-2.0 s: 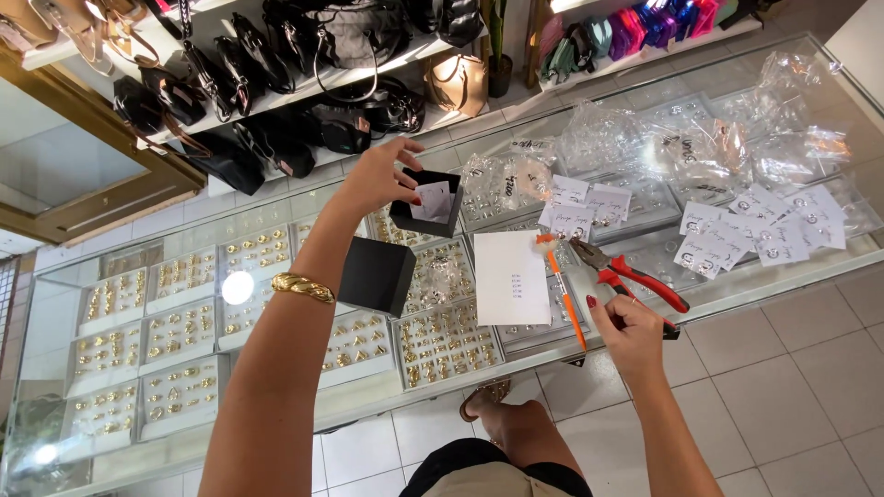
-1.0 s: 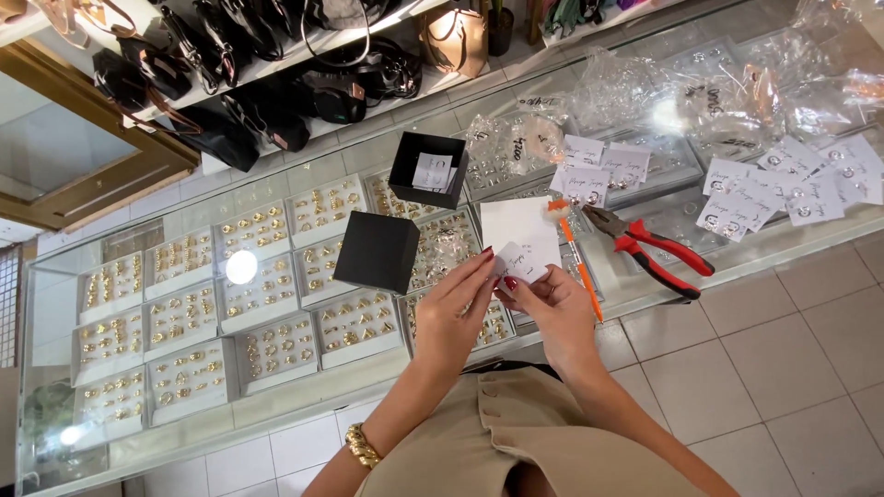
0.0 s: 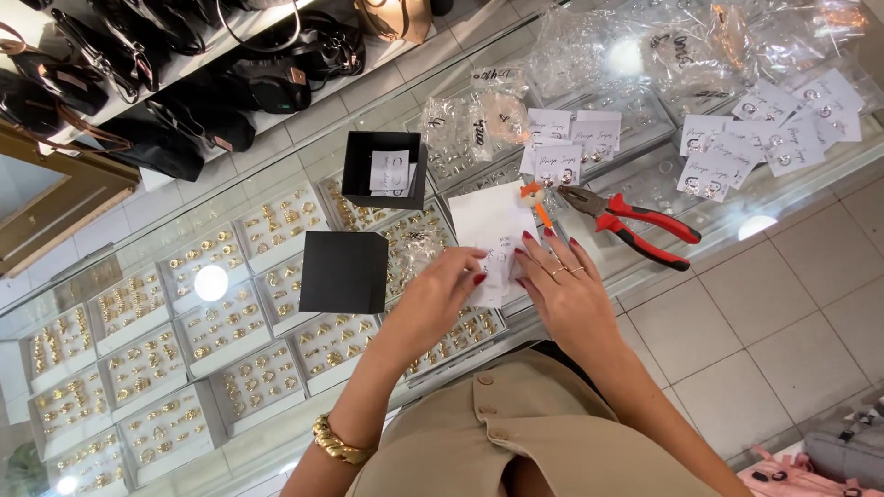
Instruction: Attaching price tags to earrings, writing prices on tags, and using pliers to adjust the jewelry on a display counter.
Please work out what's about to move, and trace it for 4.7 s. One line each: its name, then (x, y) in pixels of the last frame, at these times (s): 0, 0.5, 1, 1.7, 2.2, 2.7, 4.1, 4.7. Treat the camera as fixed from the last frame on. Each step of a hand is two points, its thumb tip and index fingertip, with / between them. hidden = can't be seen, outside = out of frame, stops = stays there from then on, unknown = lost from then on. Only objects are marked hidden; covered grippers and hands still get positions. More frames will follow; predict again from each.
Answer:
white handwritten earring card: (499, 269) (506, 263) (502, 257) (499, 250) (485, 265) (481, 252) (481, 250) (468, 235)
white paper sheet with prices: (495, 232) (495, 236) (496, 239) (495, 256) (481, 245) (480, 242) (479, 240) (492, 243)
left hand: (479, 276)/(478, 279) (478, 282)/(477, 280) (485, 278)/(478, 275) (484, 266)/(479, 265) (475, 300)/(476, 279) (490, 335)/(475, 278) (493, 345)/(480, 278) (499, 307)/(481, 248)
right hand: (525, 276)/(519, 255) (524, 253)/(515, 237) (511, 249)/(509, 240) (525, 245)/(523, 246) (503, 271)/(502, 268) (488, 270)/(497, 274) (504, 262)/(514, 252) (518, 292)/(517, 274)

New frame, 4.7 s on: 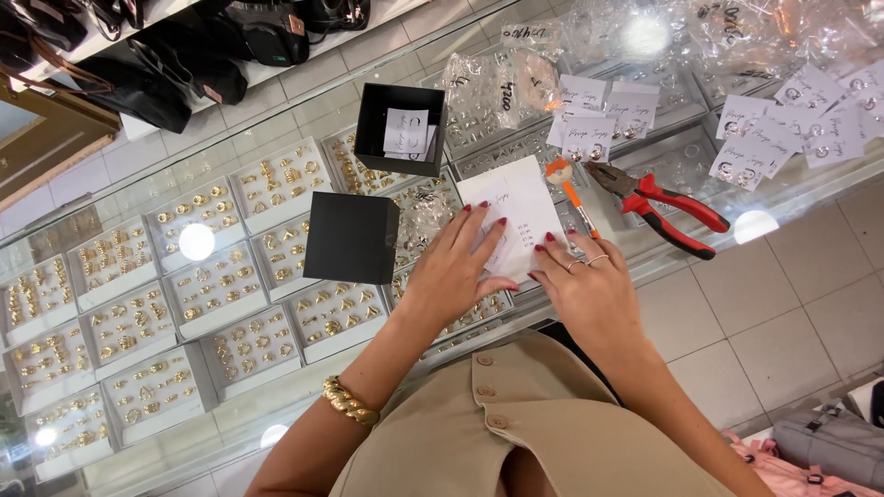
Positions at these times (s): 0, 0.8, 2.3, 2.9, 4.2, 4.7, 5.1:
white handwritten earring card: (490, 207) (498, 187) (512, 187) stops
white handwritten earring card: (504, 256) (511, 239) (486, 236) (487, 233) (484, 241) hidden hidden
left hand: (518, 286)/(502, 222) (516, 257)/(517, 220) (507, 312)/(492, 266) (506, 313)/(493, 266) (434, 219)/(417, 230) (424, 259)/(411, 244) (427, 238)/(415, 223)
right hand: (537, 271)/(537, 252) (535, 236)/(532, 223) (506, 247)/(510, 247) (505, 247)/(509, 244) (484, 265)/(479, 249) (446, 245)/(441, 217) (441, 219)/(443, 219)

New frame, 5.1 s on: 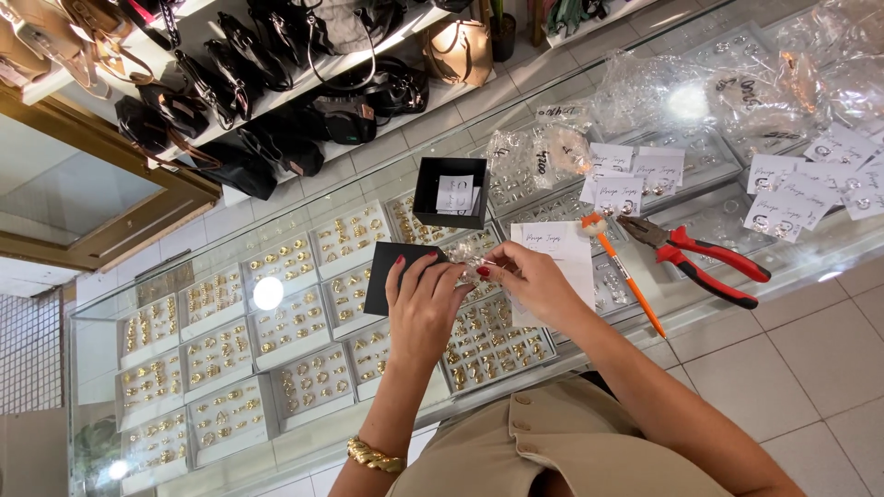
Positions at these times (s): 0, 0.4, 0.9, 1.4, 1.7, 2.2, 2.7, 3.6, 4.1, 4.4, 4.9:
small clear plastic bag of earrings: (470, 268) (465, 282) (486, 310) (528, 308) (561, 299) (567, 303) (541, 312) (586, 267) (578, 284) stops
left hand: (470, 282)/(460, 268) (457, 279)/(432, 261) (451, 296)/(456, 269) (487, 277)/(483, 271) (510, 239)/(509, 229) (525, 290)/(520, 269) (508, 305)/(524, 281) (517, 212)/(510, 212) (534, 231)/(515, 236) (534, 219)/(523, 230) (532, 234)/(533, 241)
right hand: (482, 265)/(485, 266) (487, 254)/(488, 215) (484, 288)/(476, 282) (518, 269)/(504, 267) (552, 249)/(538, 250) (543, 276)/(555, 264) (544, 300)/(557, 294) (580, 225)/(584, 226) (562, 250)/(561, 253) (561, 242)/(569, 261) (567, 247)/(578, 269)

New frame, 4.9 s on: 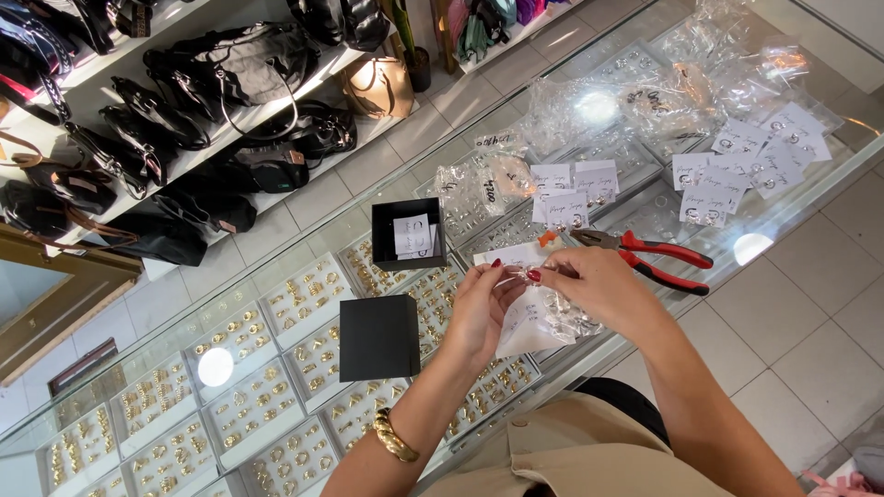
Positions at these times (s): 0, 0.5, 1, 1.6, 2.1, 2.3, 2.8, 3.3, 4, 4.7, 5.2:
small clear plastic bag of earrings: (559, 306) (558, 303) (577, 300) (597, 278) (584, 278) (566, 285) (528, 284) (543, 295) (555, 273) stops
left hand: (497, 263)/(498, 269) (492, 270)/(497, 276) (486, 267)/(498, 261) (453, 304)/(466, 275) (478, 292)/(482, 276) (555, 302)/(543, 266) (502, 276)/(519, 274) (507, 300)/(504, 302) (511, 273)/(511, 253) (519, 283)/(533, 270) (516, 283)/(525, 269)
right hand: (535, 273)/(549, 291) (534, 272)/(535, 271) (544, 265)/(542, 261) (577, 236)/(564, 234) (573, 224)/(558, 220) (563, 240)/(554, 224) (530, 291)/(530, 236) (551, 273)/(541, 227) (554, 253)/(567, 218) (552, 264)/(552, 231) (558, 258)/(560, 223)

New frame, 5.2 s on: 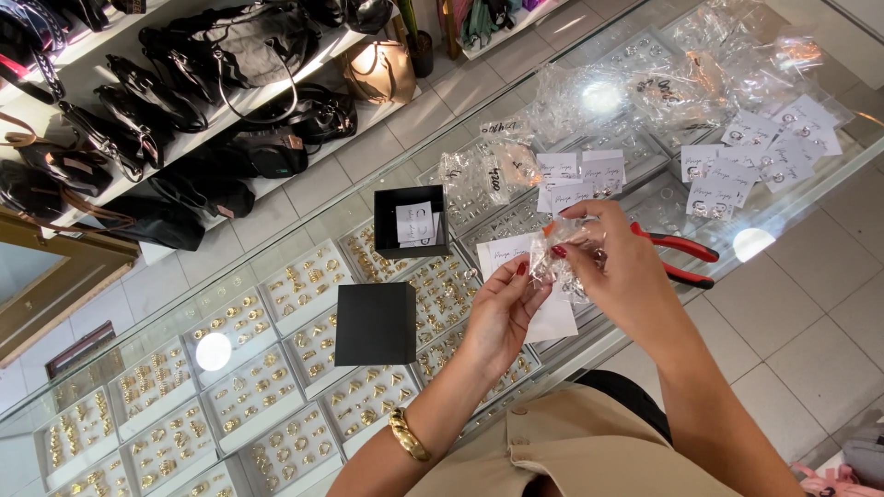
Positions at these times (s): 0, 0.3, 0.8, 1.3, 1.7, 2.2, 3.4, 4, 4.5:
small clear plastic bag of earrings: (564, 262) (570, 260) (580, 261) (667, 215) (668, 205) (654, 204) stops
small silver earring: hidden (531, 277) (533, 276) (480, 269) (478, 290) (475, 315) (522, 322) (524, 314) (533, 322)
left hand: (520, 273)/(529, 259) (522, 285)/(536, 254) (519, 269)/(526, 250) (473, 275)/(482, 246) (446, 338)/(469, 296) (481, 317)/(475, 289) (521, 329)/(518, 319) (520, 316)/(527, 302) (535, 323)/(551, 306)
right hand: (566, 248)/(569, 212) (573, 244)/(581, 209) (584, 244)/(592, 209) (683, 208)/(695, 177) (686, 201)/(689, 177) (682, 195)/(692, 176) (519, 328)/(518, 337) (528, 321)/(516, 314) (531, 324)/(506, 299)

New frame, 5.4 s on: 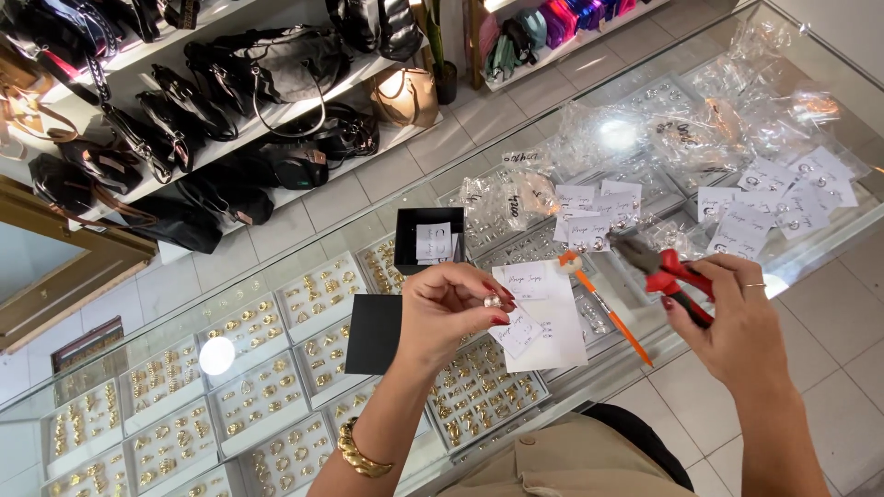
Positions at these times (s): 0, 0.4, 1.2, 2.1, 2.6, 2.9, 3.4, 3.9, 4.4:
red-handled pliers: (663, 273) (606, 324) (588, 340) (633, 281) (586, 321) (563, 338) stops
small silver earring: (493, 302) (487, 314) (494, 330) (503, 280) (502, 284) (509, 294) (555, 309) (574, 295) (569, 287)
left hand: (505, 320)/(486, 298) (499, 333)/(484, 308) (499, 350)/(491, 325) (499, 275)/(497, 278) (499, 277)/(494, 278) (512, 284)/(512, 282) (555, 302)/(553, 296) (516, 301)/(508, 273) (516, 282)/(526, 273)
right hand: (673, 303)/(695, 263) (626, 355)/(628, 344) (604, 364)/(635, 353) (641, 307)/(664, 304) (599, 340)/(599, 326) (575, 358)/(573, 342) (563, 309)/(549, 295) (580, 292)/(576, 281) (572, 301)/(573, 284)

